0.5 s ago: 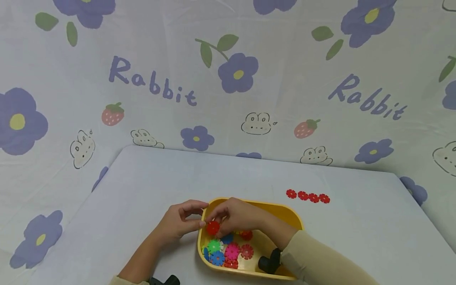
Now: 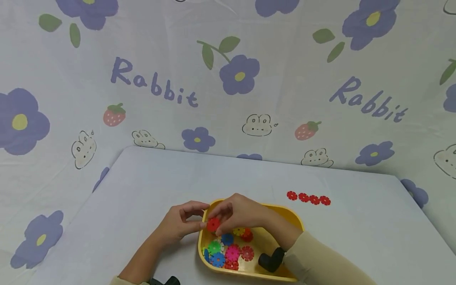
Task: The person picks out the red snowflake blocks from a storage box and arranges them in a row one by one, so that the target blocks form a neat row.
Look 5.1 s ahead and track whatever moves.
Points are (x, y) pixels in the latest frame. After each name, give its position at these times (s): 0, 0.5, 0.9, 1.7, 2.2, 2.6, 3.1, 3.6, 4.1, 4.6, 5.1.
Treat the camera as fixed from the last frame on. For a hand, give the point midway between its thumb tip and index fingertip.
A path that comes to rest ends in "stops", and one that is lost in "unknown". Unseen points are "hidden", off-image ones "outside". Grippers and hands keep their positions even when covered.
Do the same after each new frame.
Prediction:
red snowflake block: (213, 225) (226, 207) (256, 185) (285, 186) (282, 192) stops
right hand: (217, 219) (228, 202) (255, 181) (283, 182) (278, 188) (278, 189) (278, 189) (279, 187) (281, 168) (247, 195) (252, 233)

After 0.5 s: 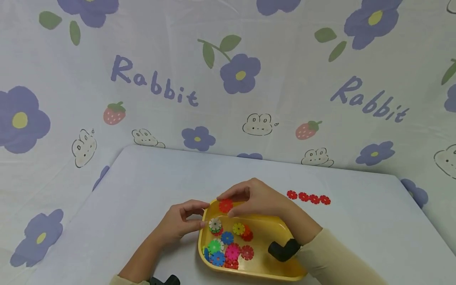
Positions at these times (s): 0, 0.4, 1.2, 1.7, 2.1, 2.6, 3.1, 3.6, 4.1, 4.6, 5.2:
red snowflake block: (226, 206) (257, 184) (285, 185) (282, 192) stops
red snowflake block: (247, 236) (247, 236) (247, 236) (247, 236) (247, 236) (247, 236) (247, 236) (247, 236) (247, 236) (247, 236) (239, 231)
right hand: (228, 201) (255, 181) (283, 181) (279, 187) (278, 188) (278, 188) (279, 187) (282, 168) (247, 194) (252, 232) (242, 226)

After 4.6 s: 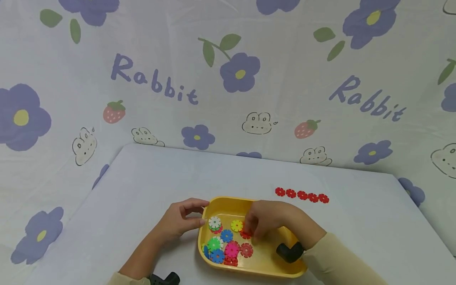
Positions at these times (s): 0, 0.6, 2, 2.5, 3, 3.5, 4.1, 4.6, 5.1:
red snowflake block: (246, 234) (239, 228) (235, 236) (233, 232) (231, 231) (231, 219) (281, 182) (329, 178) (340, 191)
right hand: (251, 229) (242, 223) (236, 227) (233, 228) (232, 227) (233, 214) (275, 179) (320, 172) (332, 185)

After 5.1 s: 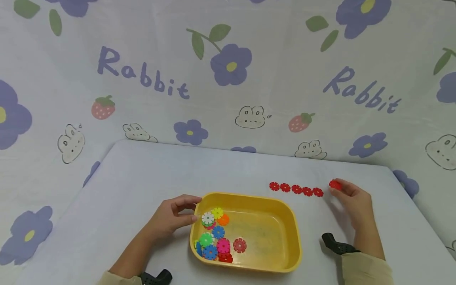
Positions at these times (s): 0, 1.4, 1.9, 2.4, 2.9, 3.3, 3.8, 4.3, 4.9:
red snowflake block: (335, 184) (329, 192) stops
red snowflake block: (225, 258) (225, 258) (225, 258) (225, 258) (225, 258) (225, 258) (225, 258) (224, 244) (217, 234)
right hand: (327, 179) (322, 185) (323, 183) (300, 169) (239, 216) (233, 241) (227, 237) (230, 235) (219, 228)

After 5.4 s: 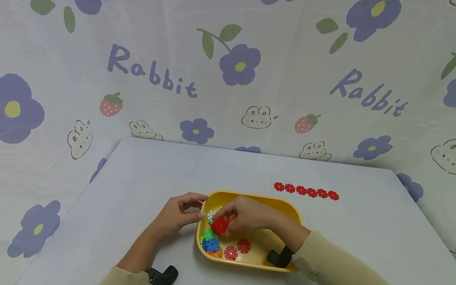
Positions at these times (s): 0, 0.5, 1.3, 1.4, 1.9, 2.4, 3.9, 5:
red snowflake block: (220, 226) (219, 223) (283, 179) (298, 176) (344, 183) (346, 192) (343, 195) (343, 196)
right hand: (223, 220) (220, 216) (277, 175) (290, 172) (334, 178) (337, 187) (334, 188) (222, 210)

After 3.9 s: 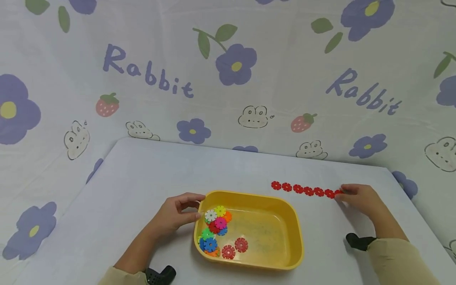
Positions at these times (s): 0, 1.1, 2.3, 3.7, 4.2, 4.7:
red snowflake block: (214, 226) (214, 226) (211, 224) (213, 211) (226, 196) (295, 172)
right hand: (331, 186) (220, 210) (218, 217) (216, 208) (226, 193) (289, 169)

